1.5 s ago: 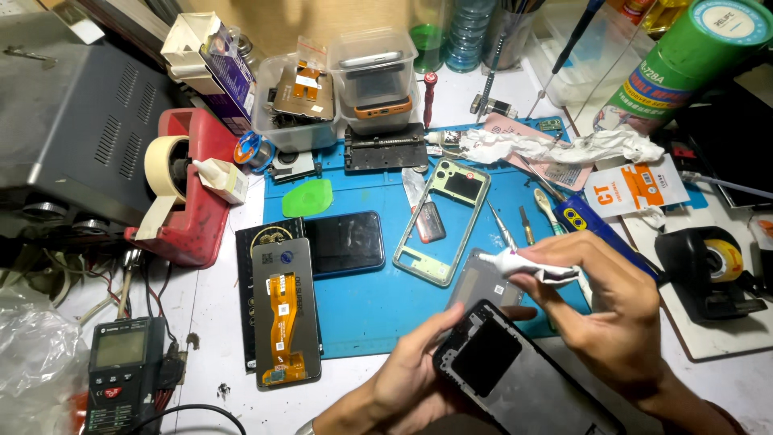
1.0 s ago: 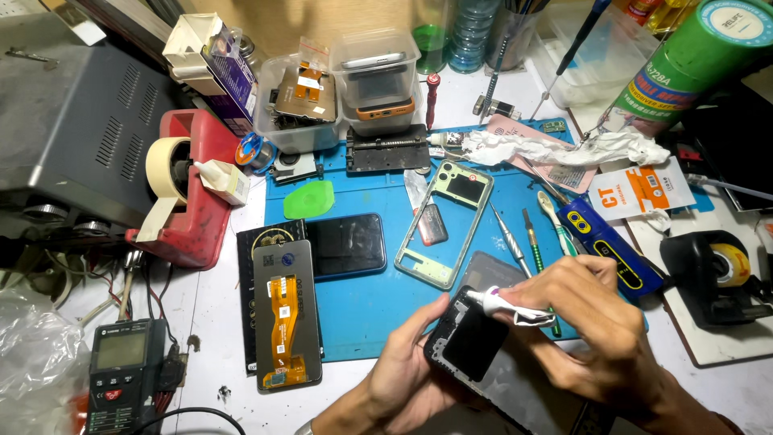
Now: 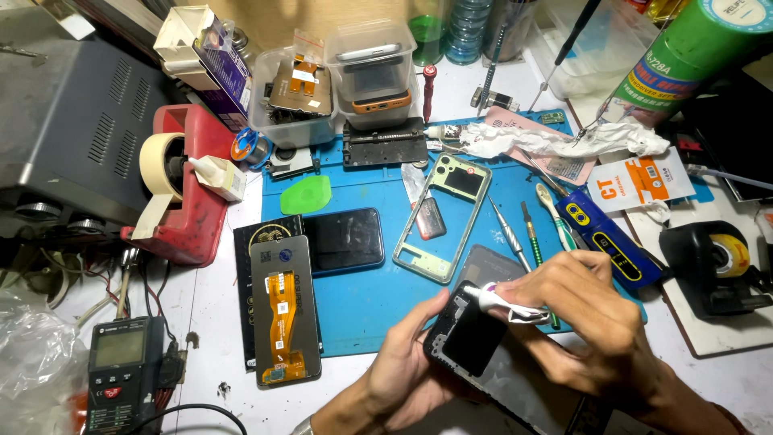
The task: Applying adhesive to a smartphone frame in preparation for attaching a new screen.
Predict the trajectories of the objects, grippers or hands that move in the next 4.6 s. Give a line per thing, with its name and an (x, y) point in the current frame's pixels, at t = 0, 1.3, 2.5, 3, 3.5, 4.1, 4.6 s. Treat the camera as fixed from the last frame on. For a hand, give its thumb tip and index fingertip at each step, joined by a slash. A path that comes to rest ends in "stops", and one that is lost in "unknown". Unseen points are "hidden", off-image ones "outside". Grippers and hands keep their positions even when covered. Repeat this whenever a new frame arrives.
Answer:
black smartphone frame: (507, 364) (508, 362) (511, 363) (512, 363) (513, 363) (513, 357) (483, 315)
white glue tube: (505, 306) (508, 307) (512, 306) (513, 305) (514, 307) (545, 293) (568, 281)
left hand: (445, 291)/(499, 324) (445, 291)/(512, 311) (447, 293)/(512, 315) (447, 294)/(510, 319) (448, 293)/(516, 305) (440, 286)/(506, 299) (418, 298)/(474, 247)
right hand: (508, 310)/(508, 308) (507, 310)/(509, 309) (507, 312)/(513, 310) (508, 314)/(514, 311) (507, 314)/(517, 314) (529, 299)/(547, 297) (555, 293)/(567, 274)

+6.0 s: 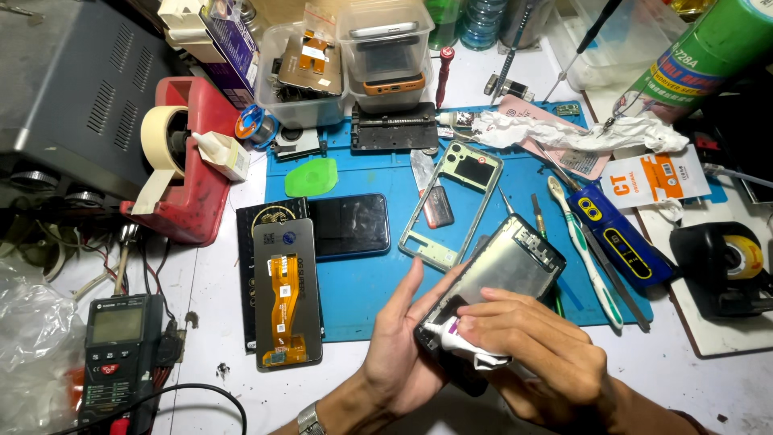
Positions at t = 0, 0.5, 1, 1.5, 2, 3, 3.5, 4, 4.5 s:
white glue tube: (466, 343) (465, 343) (467, 342) (468, 342) (469, 343) (476, 330) (476, 330) (480, 326) (482, 322)
right hand: (477, 360)/(465, 341) (478, 362)/(465, 336) (476, 359)/(466, 335) (478, 358)/(466, 334) (480, 358)/(469, 333) (489, 347)/(475, 323) (489, 346)/(478, 323) (488, 340)/(481, 318) (492, 335)/(485, 317)

